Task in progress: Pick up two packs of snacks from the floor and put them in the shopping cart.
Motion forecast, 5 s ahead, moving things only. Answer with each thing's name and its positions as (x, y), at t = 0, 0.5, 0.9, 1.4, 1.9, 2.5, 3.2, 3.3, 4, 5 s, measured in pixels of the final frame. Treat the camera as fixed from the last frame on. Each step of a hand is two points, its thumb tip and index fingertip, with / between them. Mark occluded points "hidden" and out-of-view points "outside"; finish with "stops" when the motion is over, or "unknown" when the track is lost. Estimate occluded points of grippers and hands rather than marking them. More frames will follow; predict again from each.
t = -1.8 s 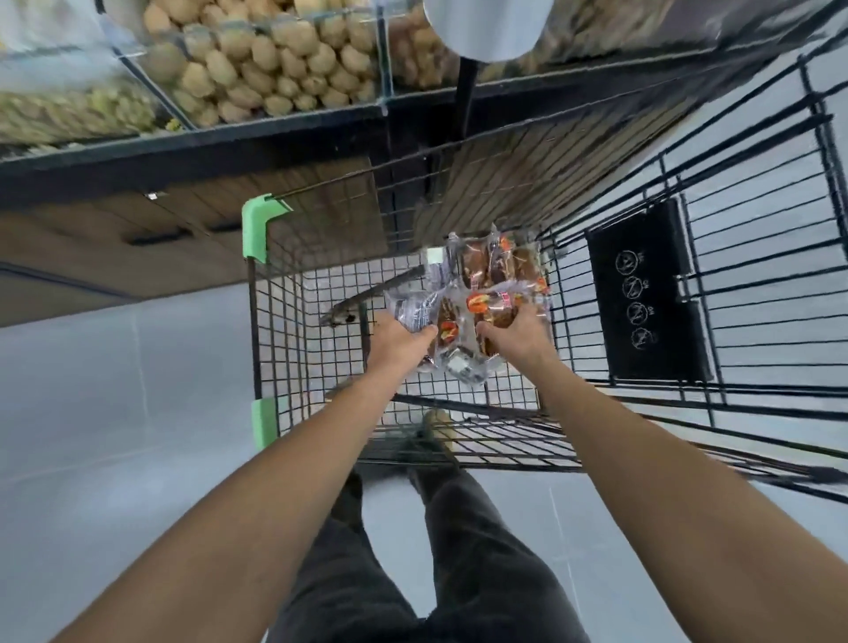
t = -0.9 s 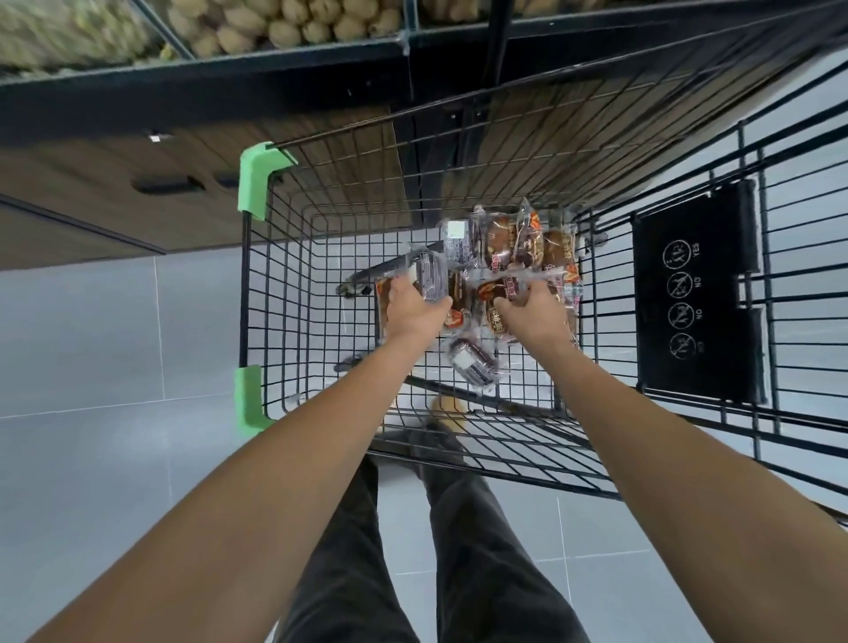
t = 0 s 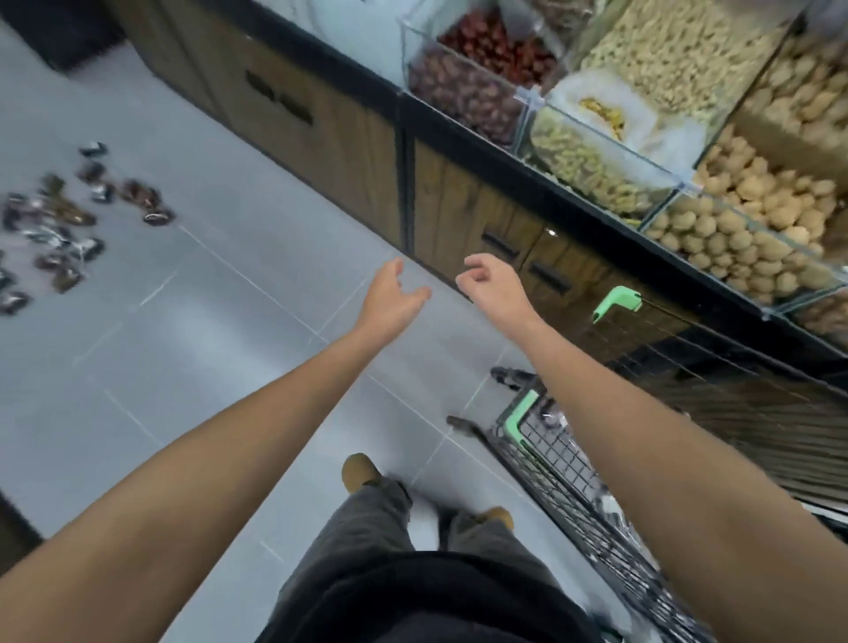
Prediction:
brown snack pack in clear wrapper: (66, 278) (66, 278) (66, 278) (66, 278) (66, 278) (66, 278) (66, 278) (66, 278) (71, 276) outside
dark snack pack with white label: (87, 248) (87, 248) (87, 248) (87, 248) (87, 248) (87, 248) (87, 248) (87, 248) (88, 254) outside
left hand: (428, 287)/(400, 260) (144, 221)/(117, 209) outside outside outside outside outside outside (73, 281)/(68, 272) outside
right hand: (459, 281)/(462, 265) (188, 217)/(194, 204) (17, 183)/(28, 173) outside outside outside outside (0, 204)/(10, 203) (96, 253)/(85, 248) outside

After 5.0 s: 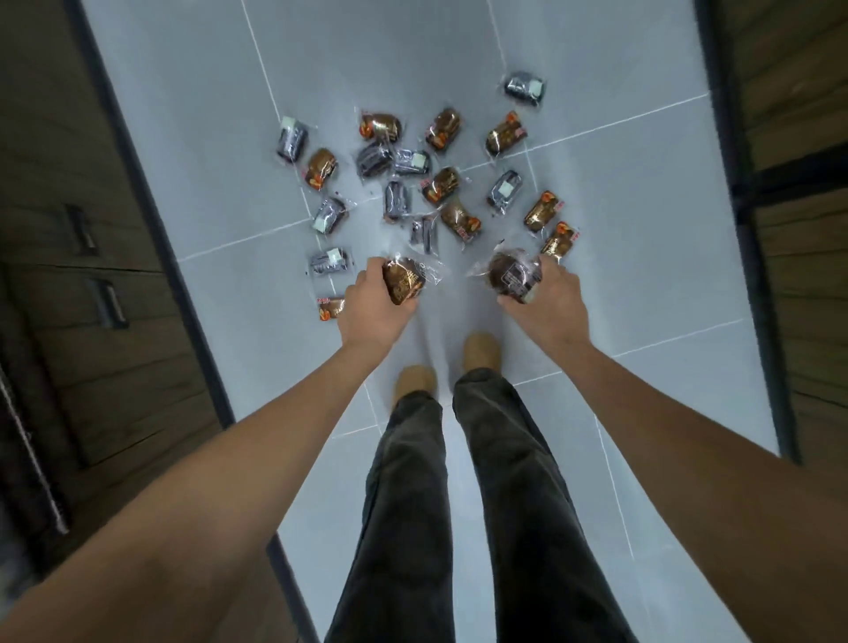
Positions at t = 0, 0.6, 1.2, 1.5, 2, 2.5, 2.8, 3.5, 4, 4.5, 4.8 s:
brown snack pack in clear wrapper: (403, 278) (648, 315) outside outside outside outside outside outside outside outside outside
dark snack pack with white label: (511, 273) outside outside outside outside outside outside outside outside outside outside
left hand: (415, 297)/(387, 269) (731, 437)/(693, 349) outside outside outside outside outside outside outside outside outside
right hand: (498, 295)/(534, 262) (844, 578)/outside outside outside outside outside outside outside outside outside outside

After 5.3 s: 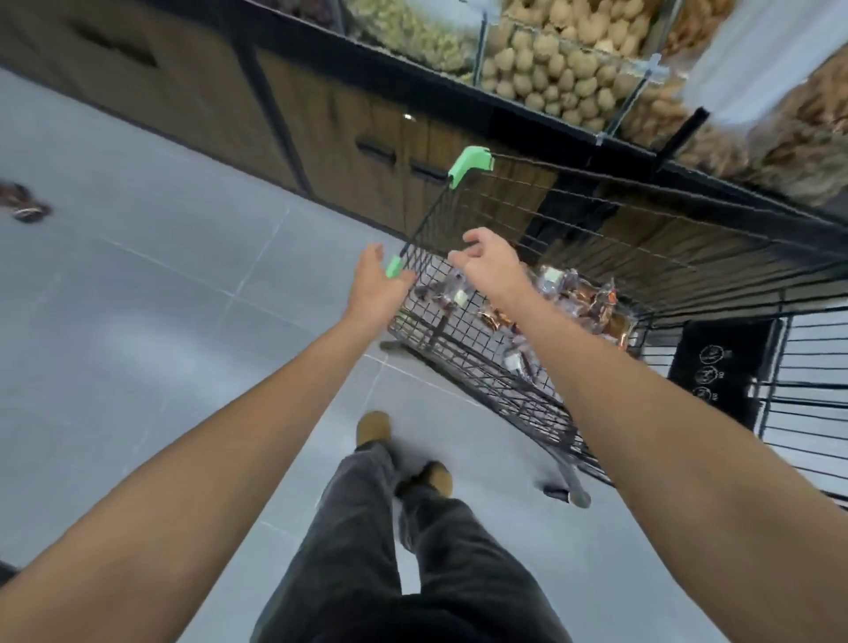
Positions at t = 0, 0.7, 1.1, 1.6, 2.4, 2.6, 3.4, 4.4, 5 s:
left hand: (410, 269)/(380, 246) outside outside outside outside outside outside outside/(23, 191) outside/(1, 191)
right hand: (449, 252)/(460, 237) outside outside outside outside outside outside (24, 220)/(27, 206) (8, 215)/(21, 205)

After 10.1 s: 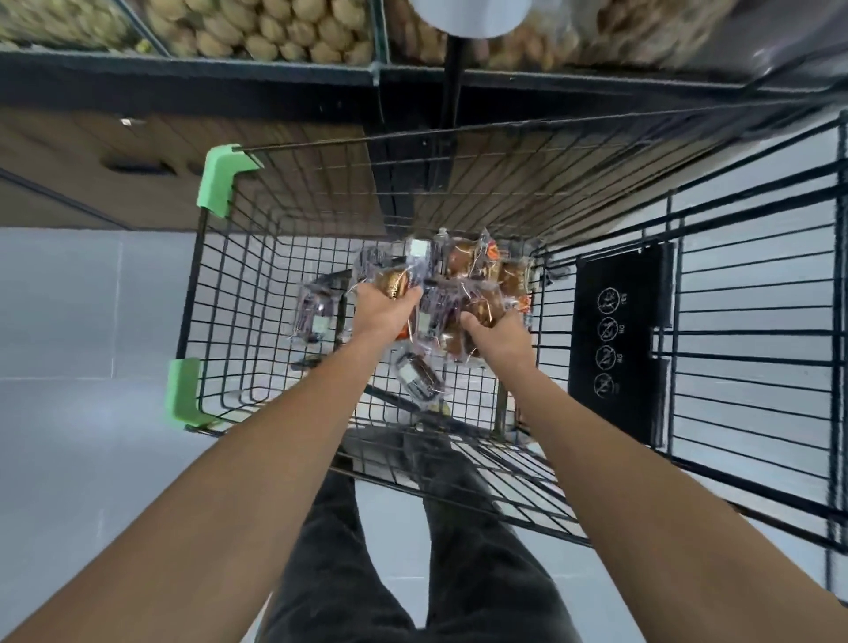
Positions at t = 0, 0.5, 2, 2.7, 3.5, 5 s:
brown snack pack in clear wrapper: (395, 284) (391, 302) hidden hidden hidden hidden
brown snack pack in clear wrapper: (481, 309) (454, 320) hidden hidden hidden hidden
left hand: (424, 291)/(395, 295) (387, 314)/(388, 312) outside outside outside outside
right hand: (465, 314)/(490, 325) (443, 318)/(453, 313) outside outside outside outside

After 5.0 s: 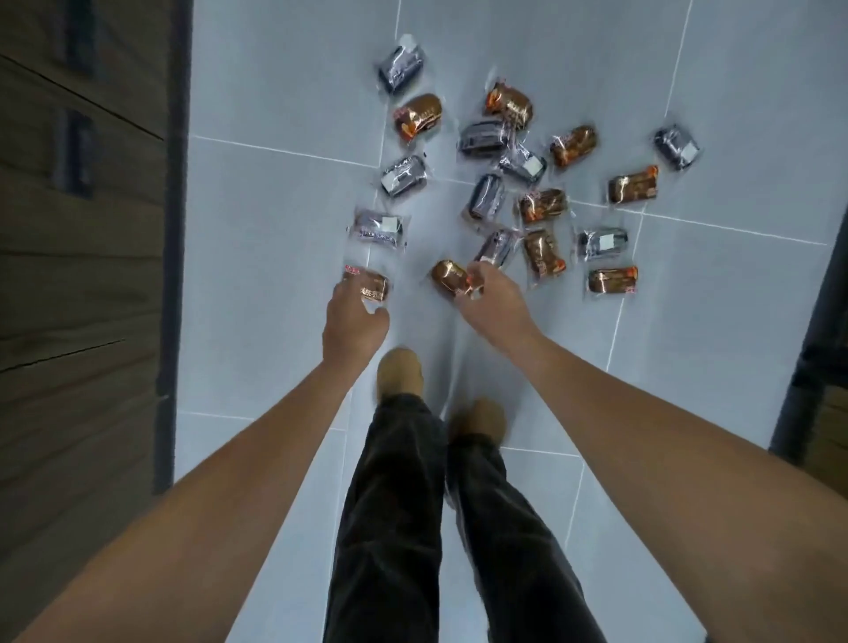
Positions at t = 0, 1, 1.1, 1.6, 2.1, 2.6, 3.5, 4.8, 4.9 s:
brown snack pack in clear wrapper: (368, 282) (376, 291) (376, 296) (444, 337) outside outside outside outside outside
brown snack pack in clear wrapper: (453, 278) (447, 279) (450, 284) (560, 326) outside outside outside outside outside
left hand: (377, 307)/(368, 276) (373, 307)/(374, 272) (377, 312)/(371, 275) (460, 372)/(419, 294) outside outside outside outside outside
right hand: (459, 295)/(464, 277) (446, 295)/(458, 268) (448, 298)/(463, 271) (539, 356)/(577, 300) outside outside outside outside outside

